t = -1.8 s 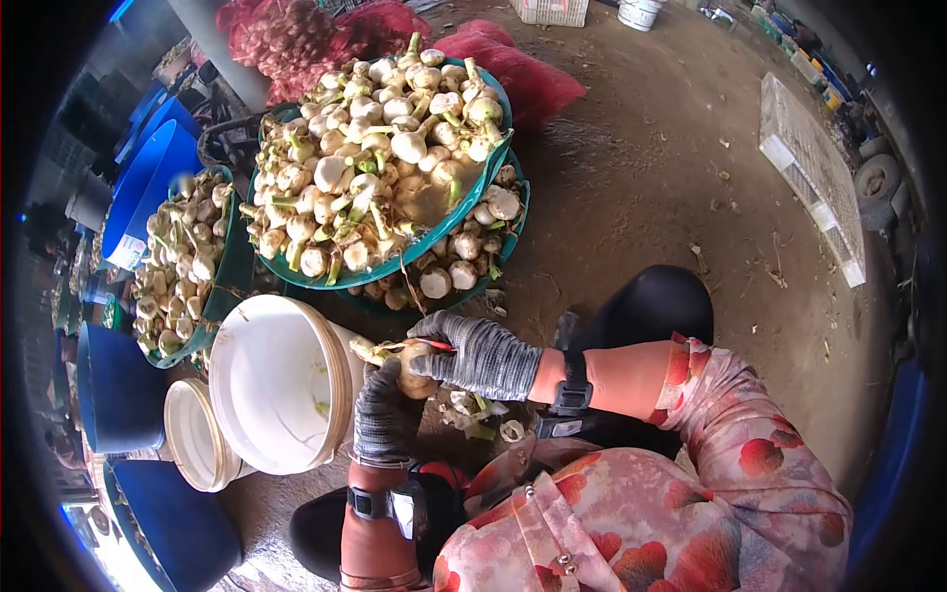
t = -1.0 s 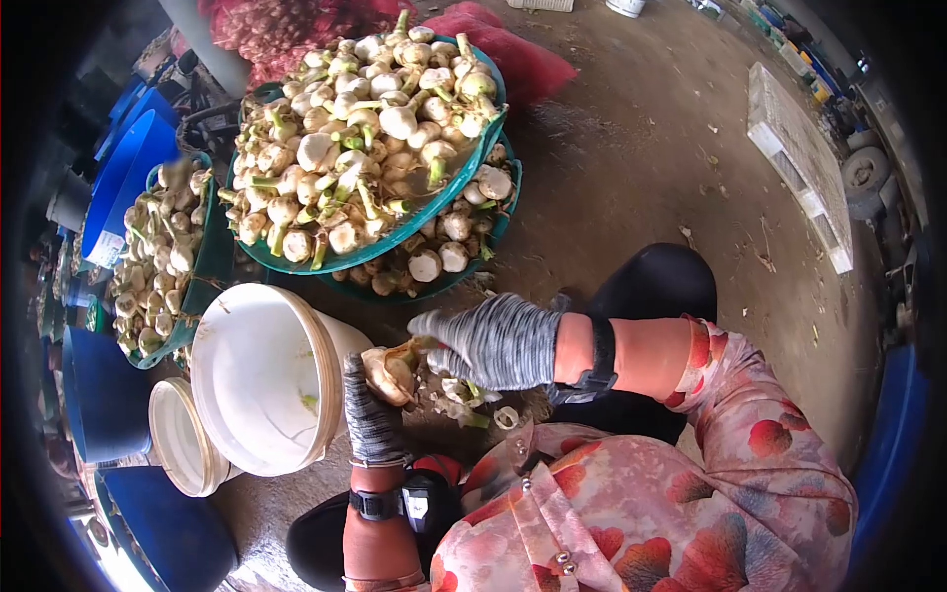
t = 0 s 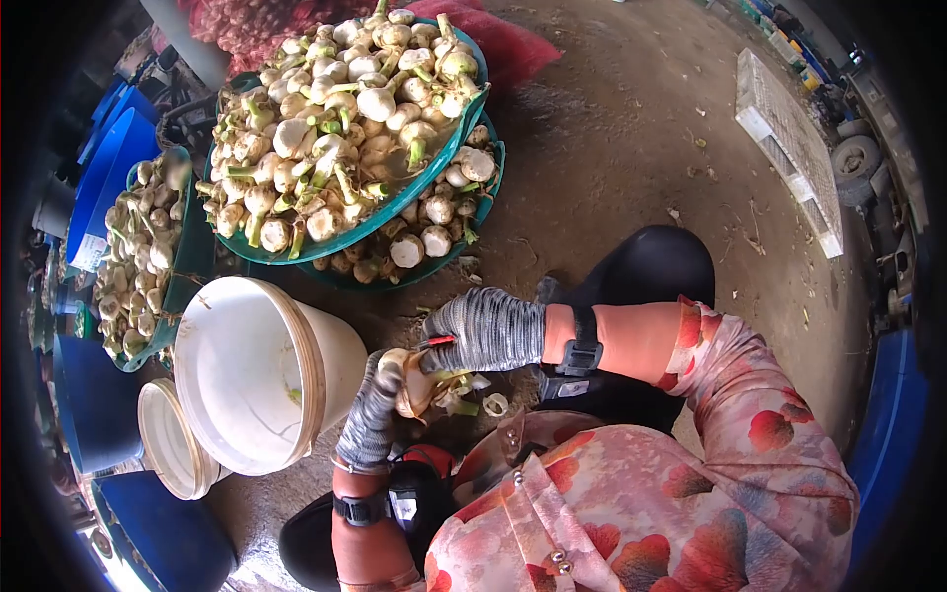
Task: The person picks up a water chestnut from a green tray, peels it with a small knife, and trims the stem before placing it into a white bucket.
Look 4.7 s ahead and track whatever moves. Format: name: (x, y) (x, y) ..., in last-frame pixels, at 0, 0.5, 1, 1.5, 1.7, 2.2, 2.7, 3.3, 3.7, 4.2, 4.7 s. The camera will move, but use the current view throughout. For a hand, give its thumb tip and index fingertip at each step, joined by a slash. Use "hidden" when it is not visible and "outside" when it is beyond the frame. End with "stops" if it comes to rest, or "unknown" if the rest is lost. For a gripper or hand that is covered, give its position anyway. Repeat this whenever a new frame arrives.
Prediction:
small red-handled knife: (432, 343) (429, 354) (434, 312) (446, 296) (464, 329) (431, 318) (448, 311) (453, 314) (463, 275) (458, 318) (460, 323)
white bulb with green stem: (405, 382) (396, 375) (406, 371) (381, 368) (341, 367) (408, 372) (409, 331) (407, 322) (402, 335) (409, 326) (414, 324)
left hand: (385, 367)/(411, 357) (435, 400)/(381, 331) (442, 391)/(404, 344) (355, 358)/(370, 323) (292, 353)/(332, 332) (379, 326)/(418, 318) (430, 338)/(384, 304) (403, 337)/(386, 335) (359, 345)/(352, 344) (383, 335)/(367, 336) (398, 341)/(382, 341)
right hand: (428, 365)/(442, 346) (430, 388)/(442, 351) (426, 343)/(445, 343) (432, 312)/(454, 306) (462, 346)/(484, 327) (409, 375)/(373, 332) (410, 352)/(425, 315) (416, 338)/(430, 308) (429, 321)/(442, 297) (427, 341)/(434, 315) (431, 343)/(430, 318)

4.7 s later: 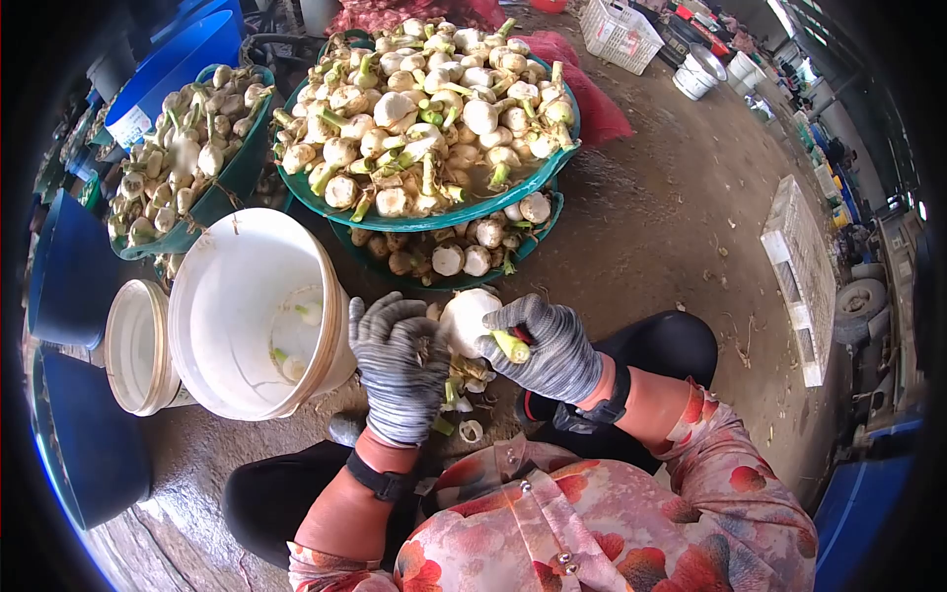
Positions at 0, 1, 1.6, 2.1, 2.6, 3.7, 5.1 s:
small red-handled knife: (518, 334) (492, 371) (494, 309) (483, 362) (491, 348) (517, 254) (457, 359)
white bulb with green stem: (471, 323) (438, 323) (477, 359) hidden hidden hidden hidden
white bulb with green stem: (391, 201) (391, 201) (391, 201) (391, 201) (420, 183) (424, 238) (421, 371)
left hand: (442, 334)/(431, 328) (423, 351)/(432, 302) (454, 383)/(468, 310) (346, 219)/(370, 200) (451, 179)/(461, 160) (431, 206)/(440, 203) (417, 338)/(437, 358)
right hand: (482, 344)/(494, 320) (484, 370)/(449, 343) (493, 314)/(504, 306) (504, 370)/(510, 363) (516, 360)/(516, 355) (494, 268)/(499, 232) (475, 375)/(476, 369)

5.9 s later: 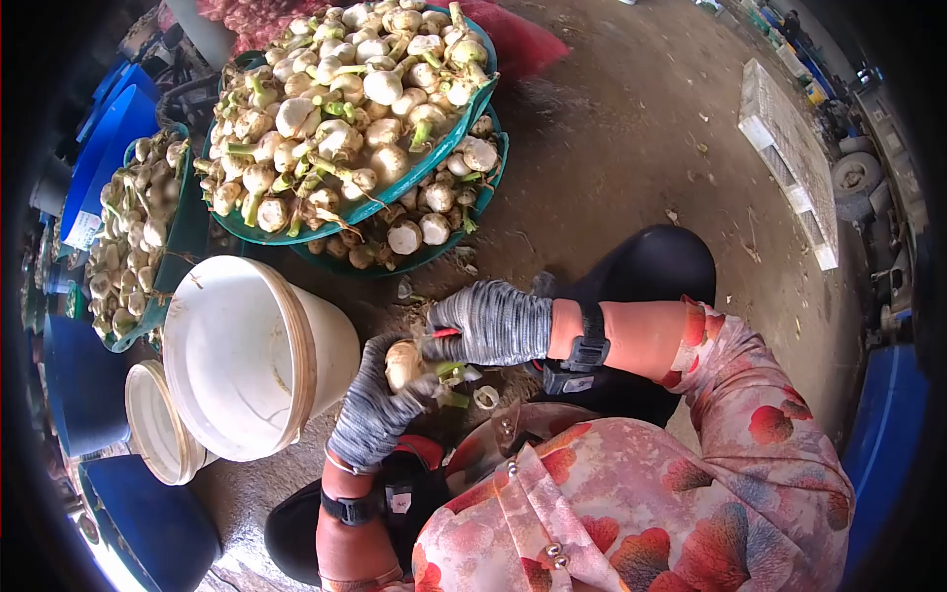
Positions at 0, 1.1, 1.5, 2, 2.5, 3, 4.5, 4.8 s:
small red-handled knife: (438, 333) (436, 351) (438, 265) (441, 287) (495, 234) (479, 206) (412, 282) (416, 289)
white bulb with green stem: (405, 366) (356, 362) (378, 342) (398, 316) (408, 315) (409, 283) hidden hidden
white bulb with green stem: (382, 87) (382, 87) (382, 87) (382, 87) (382, 87) (382, 87) (372, 322) (395, 366)
left hand: (435, 380)/(412, 344) (384, 371)/(331, 326) (321, 323)/(383, 306) (381, 324)/(374, 323) (398, 339)/(392, 337) (428, 348)/(388, 285) (333, 305)/(372, 296) (370, 339)/(401, 352)
right hand: (427, 350)/(440, 336) (437, 382)/(446, 381) (413, 314)/(400, 250) (411, 315)/(414, 291) (448, 282)/(444, 267) (438, 242)/(435, 243) (448, 316)/(421, 294) (450, 353)/(436, 340)

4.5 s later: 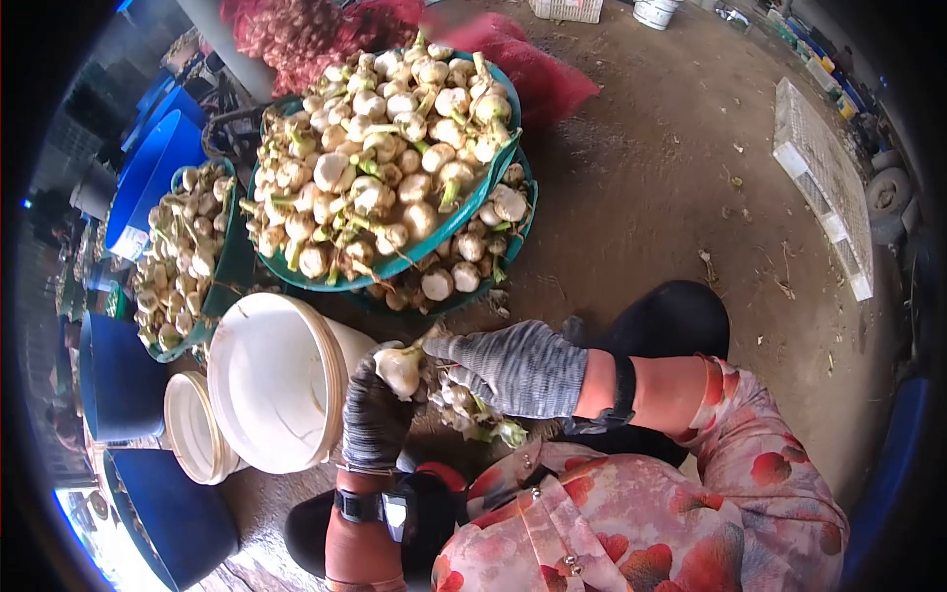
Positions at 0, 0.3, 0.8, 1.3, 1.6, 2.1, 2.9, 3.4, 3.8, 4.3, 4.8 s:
small red-handled knife: (429, 342) (433, 347) (439, 354) (445, 360) (441, 348) (478, 403) (455, 404) (473, 391) (455, 365) (453, 329) (486, 374)
white bulb with green stem: (398, 369) (416, 408) (420, 419) (425, 412) (427, 407) (365, 384) (426, 372) (420, 372) (419, 380) (421, 383) (280, 382)
left hand: (363, 354)/(398, 346) (394, 384)/(422, 396) (406, 400)/(421, 407) (440, 421)/(416, 390) (447, 419)/(423, 378) (323, 388)/(376, 355) (415, 382)/(406, 372) (429, 405)/(422, 392) (431, 398)/(423, 360) (427, 407)/(421, 362) (278, 404)/(303, 363)
right hand: (459, 373)/(437, 352) (465, 401)/(453, 387) (452, 404)/(454, 393) (429, 381)/(443, 374) (444, 391)/(434, 372) (471, 414)/(486, 398) (434, 413)/(429, 388) (445, 401)/(433, 385) (439, 379)/(424, 351) (441, 344)/(450, 332) (496, 383)/(508, 375)

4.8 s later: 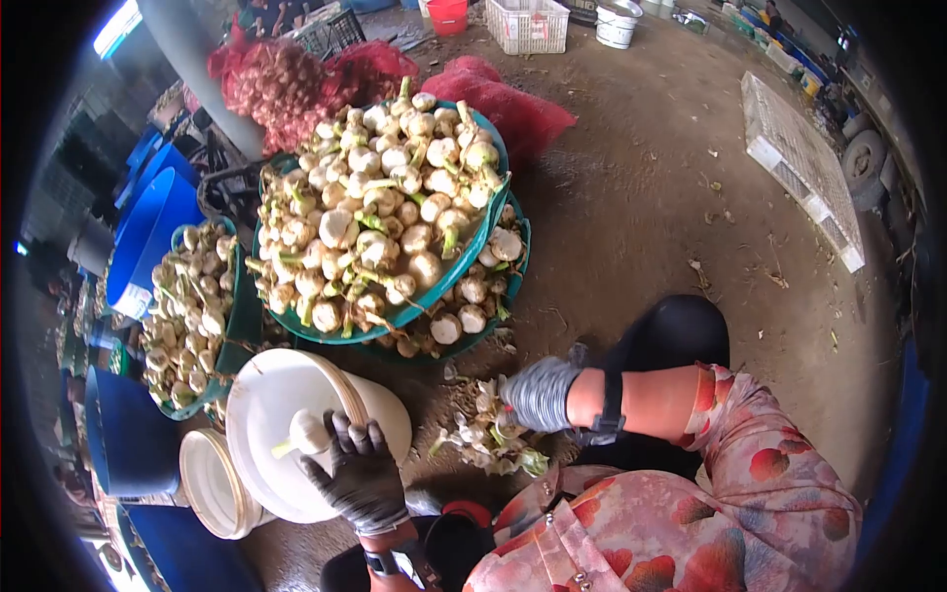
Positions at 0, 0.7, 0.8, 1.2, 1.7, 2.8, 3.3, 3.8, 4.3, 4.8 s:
small red-handled knife: (505, 406) (501, 423) (499, 421) (473, 356) hidden (467, 409) (467, 388) (462, 380) (467, 397) (506, 437)
white bulb with green stem: (377, 252) (380, 239) (380, 239) (359, 315) (426, 417) (429, 425) (449, 437) (450, 433) (428, 431) (366, 418)
left hand: (308, 453)/(330, 412) (394, 263)/(358, 219) (394, 257)/(356, 216) (355, 323)/(340, 298) (422, 417)/(415, 399) (413, 419)/(429, 407) (472, 465)/(435, 408) (471, 462)/(433, 403) (403, 442)/(431, 398) (333, 419)/(378, 394)
right hand: (516, 412)/(525, 404) (518, 419)/(520, 414) (514, 420)/(518, 413) (484, 375)/(486, 365) (479, 423)/(475, 410) (461, 428)/(462, 401) (460, 414)/(466, 403) (458, 397)/(459, 391) (459, 418)/(459, 418) (505, 440)/(510, 430)

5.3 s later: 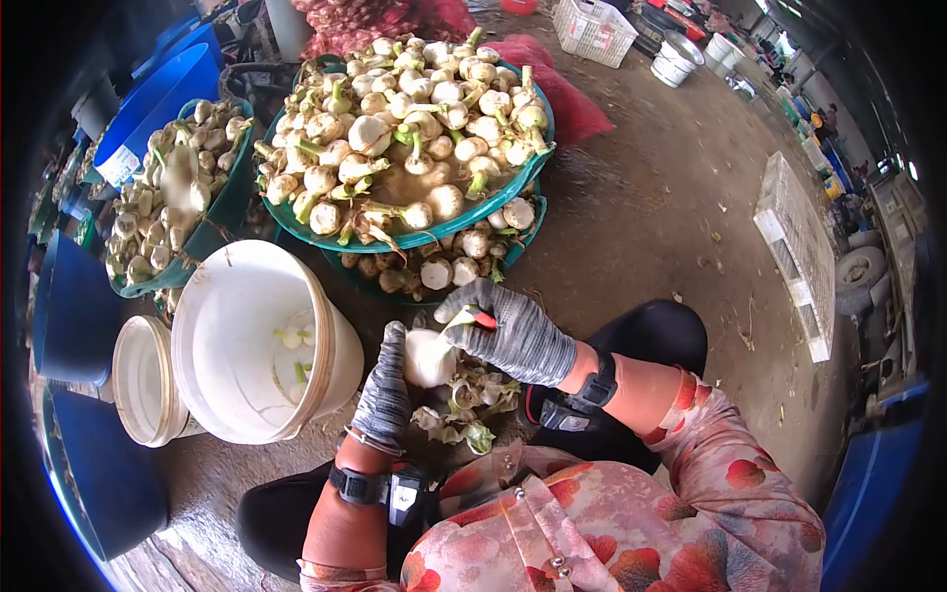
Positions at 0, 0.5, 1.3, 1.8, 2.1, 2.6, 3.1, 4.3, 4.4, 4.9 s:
small red-handled knife: (481, 317) (488, 375) (503, 393) (481, 410) (485, 409) (485, 389) (497, 316) (434, 379) (438, 383) (455, 365)
white bulb with green stem: (426, 357) (449, 331) (434, 368) (440, 335) (288, 331) hidden hidden hidden hidden hidden
white bulb with green stem: (444, 201) (444, 201) (444, 201) (444, 201) (444, 201) (446, 197) (423, 146) (410, 387) (414, 383) (421, 385)
left hand: (388, 321)/(436, 336) (429, 348)/(427, 328) (397, 340)/(398, 337) (422, 341)/(446, 329) (267, 347)/(315, 313) (461, 201)/(428, 178) (453, 163)/(430, 127) (411, 376)/(416, 365) (416, 370)/(422, 368) (429, 385)/(428, 354)
right hand: (449, 345)/(443, 307) (453, 377)/(458, 348) (461, 392)/(466, 374) (474, 393)/(447, 390) (470, 405)/(433, 373) (488, 391)/(457, 356) (505, 335)/(497, 319) (467, 391)/(454, 378) (467, 393)/(450, 377) (447, 384)/(456, 368)

